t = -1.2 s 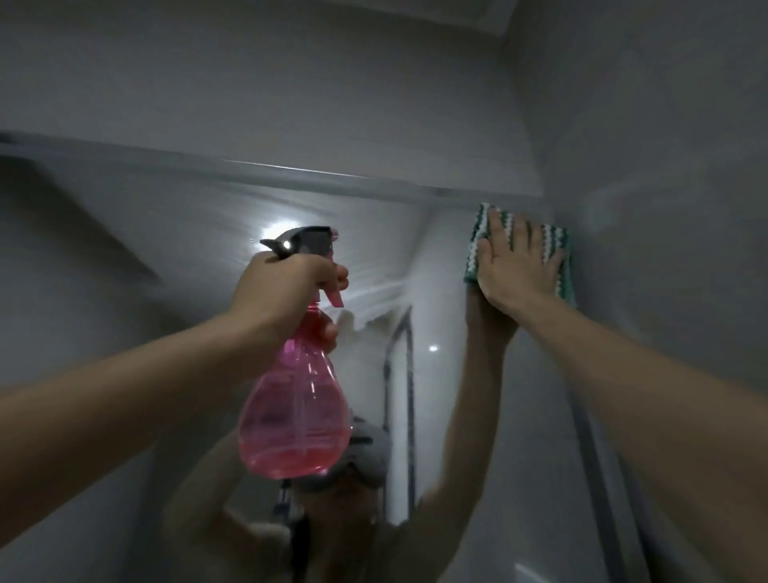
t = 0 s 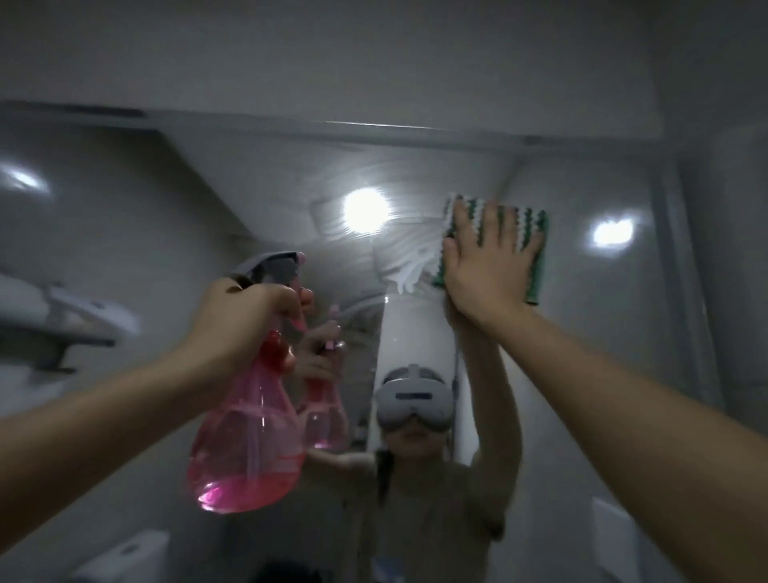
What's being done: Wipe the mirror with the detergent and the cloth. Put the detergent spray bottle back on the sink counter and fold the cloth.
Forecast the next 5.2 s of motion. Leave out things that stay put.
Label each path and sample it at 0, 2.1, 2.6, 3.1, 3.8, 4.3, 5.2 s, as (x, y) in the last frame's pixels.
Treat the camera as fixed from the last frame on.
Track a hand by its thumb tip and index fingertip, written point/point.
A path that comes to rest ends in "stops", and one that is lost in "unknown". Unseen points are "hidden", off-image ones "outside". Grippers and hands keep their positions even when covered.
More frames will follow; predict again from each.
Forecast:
pink spray bottle: (256, 403) hidden hidden outside outside outside hidden
green and white striped cloth: (494, 249) (351, 298) (304, 330) (151, 456) outside outside outside
right hand: (452, 235)/(464, 194) (310, 298)/(311, 257) (255, 332)/(270, 293) (102, 494)/(99, 452) outside outside outside

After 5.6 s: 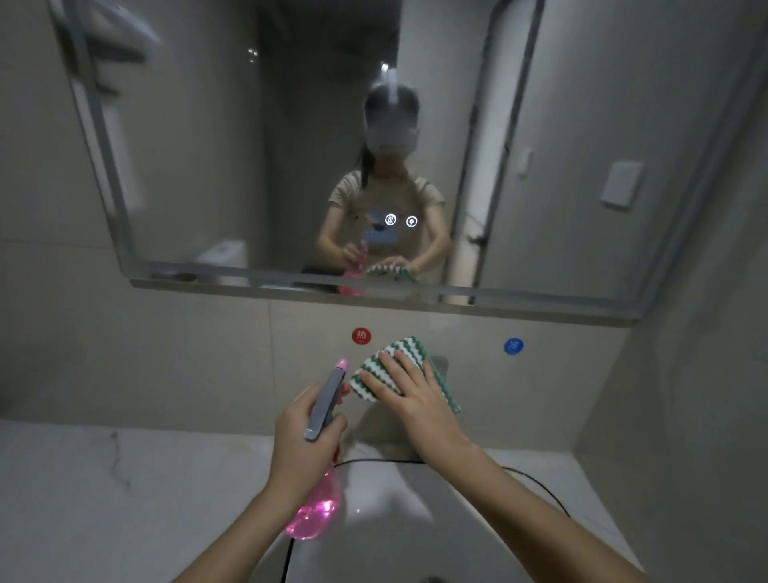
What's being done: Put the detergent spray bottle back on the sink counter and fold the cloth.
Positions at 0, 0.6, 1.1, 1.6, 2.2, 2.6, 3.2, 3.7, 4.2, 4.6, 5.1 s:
pink spray bottle: (319, 475) outside outside outside outside outside outside outside outside outside outside
green and white striped cloth: (404, 375) (368, 526) outside (110, 565) outside outside outside outside stops
left hand: (336, 417)/(350, 395) outside/(315, 543) outside outside outside outside outside outside outside outside outside
right hand: (393, 415)/(365, 370) outside/(324, 520) outside outside/(27, 568) outside/(46, 571) outside outside outside outside outside outside

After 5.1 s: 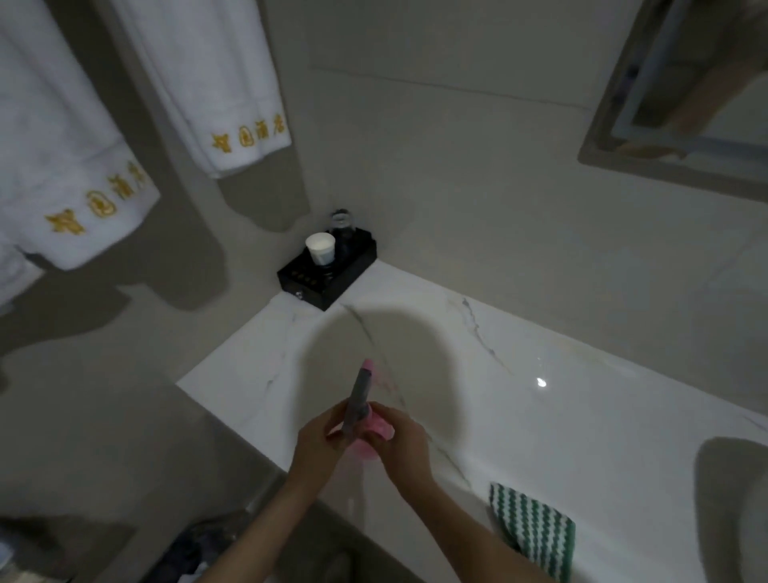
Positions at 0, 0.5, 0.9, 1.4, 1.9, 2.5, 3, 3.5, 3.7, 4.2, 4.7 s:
pink spray bottle: (365, 423) (289, 330) (280, 301) (279, 299) (283, 308) stops
green and white striped cloth: (535, 529) (535, 529) (535, 529) (535, 529) (535, 529) (527, 533) (529, 534) (547, 553) (550, 539) (558, 486) (544, 461)
left hand: (370, 423)/(366, 406) (285, 324)/(283, 311) (275, 296)/(275, 290) (279, 303)/(280, 298) (326, 367)/(323, 345) (488, 516)/(499, 488) (500, 540)/(519, 525) (530, 524)/(536, 510) (538, 490)/(542, 495) (562, 443)/(577, 451) (540, 419)/(551, 425)
right hand: (352, 425)/(354, 409) (280, 325)/(280, 321) (272, 299)/(273, 286) (273, 302)/(275, 292) (375, 359)/(390, 341) (531, 553)/(549, 520) (517, 582)/(531, 550) (556, 524)/(561, 538) (570, 505)/(571, 512) (569, 469)/(583, 453) (602, 466)/(625, 445)

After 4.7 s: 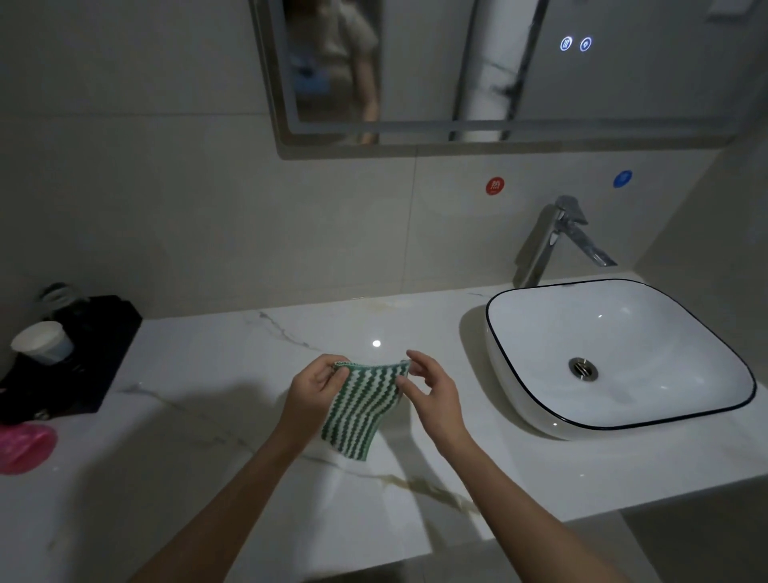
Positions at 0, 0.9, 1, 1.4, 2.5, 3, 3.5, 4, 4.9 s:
green and white striped cloth: (361, 403) (415, 431) (415, 434) (408, 453) (361, 382) (349, 326) (337, 332) (335, 338) (346, 407)
left hand: (342, 374)/(349, 373) (373, 395)/(376, 385) (389, 401)/(395, 391) (391, 405)/(392, 397) (294, 357)/(293, 359) (261, 297)/(262, 299) (245, 293)/(245, 294) (240, 294)/(244, 295) (266, 406)/(268, 403)
right hand: (396, 378)/(402, 354) (400, 386)/(407, 381) (402, 388)/(409, 383) (401, 403)/(395, 392) (427, 347)/(419, 343) (435, 294)/(425, 290) (431, 280)/(421, 281) (431, 281)/(421, 281) (435, 397)/(427, 396)

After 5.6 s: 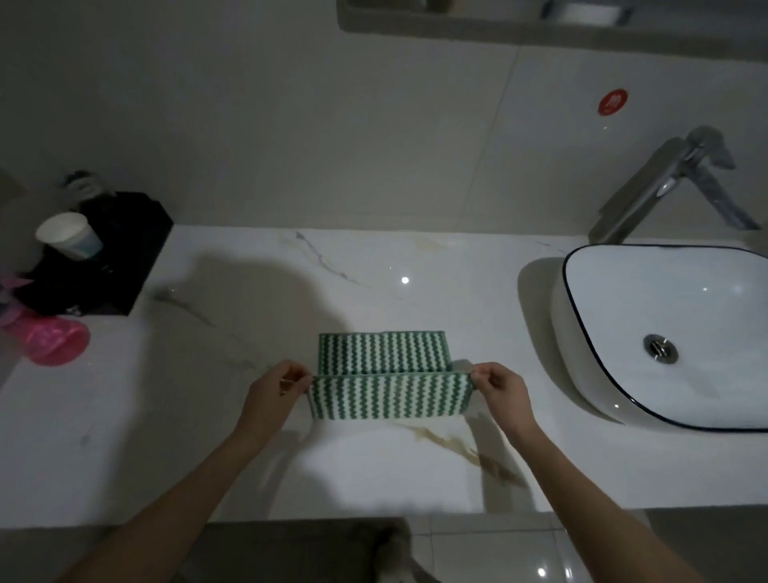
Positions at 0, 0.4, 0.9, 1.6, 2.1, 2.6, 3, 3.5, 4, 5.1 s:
green and white striped cloth: (388, 379) (386, 368) (386, 366) (388, 364) (386, 369) (388, 364) (385, 365) (385, 364) (372, 364) (353, 369)
left hand: (305, 381)/(306, 382) (308, 353)/(309, 352) (313, 340)/(312, 338) (424, 358)/(422, 353) (464, 396)/(461, 389) (452, 384)/(451, 386) (442, 384)/(443, 385) (433, 386)/(437, 383) (399, 381)/(400, 378) (324, 397)/(321, 399)
right hand: (473, 378)/(470, 380) (461, 341)/(458, 344) (458, 329)/(450, 332) (446, 327)/(443, 317) (443, 338)/(441, 332) (447, 332)/(442, 328) (444, 334)/(435, 336) (435, 341)/(431, 335) (413, 324)/(414, 320) (329, 342)/(327, 335)

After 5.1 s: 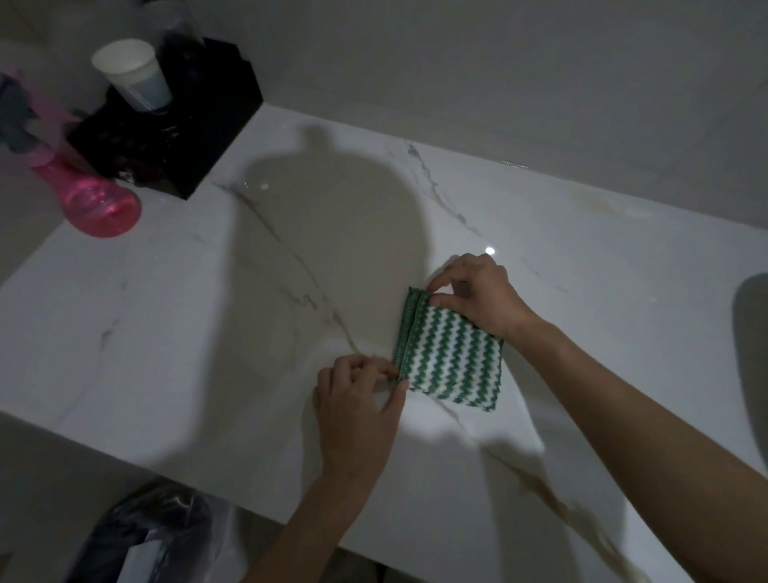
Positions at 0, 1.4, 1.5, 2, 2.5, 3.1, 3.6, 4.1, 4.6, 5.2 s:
green and white striped cloth: (450, 351) (445, 347) (449, 347) (449, 347) (449, 347) (449, 347) (445, 345) (463, 347) (358, 359) (52, 278)
left hand: (403, 381)/(395, 379) (391, 383)/(387, 373) (404, 372)/(401, 354) (438, 351)/(425, 316) (429, 347)/(413, 305) (413, 378)/(408, 350) (415, 392)/(406, 377) (430, 369)/(420, 361) (306, 328)/(306, 320) outside
right hand: (422, 302)/(423, 292) (451, 291)/(450, 274) (473, 305)/(474, 282) (457, 362)/(467, 321) (468, 366)/(483, 309) (495, 419)/(494, 388) (491, 396)/(488, 393) (519, 387)/(504, 388) (418, 320)/(421, 335) (112, 237)/(92, 242)

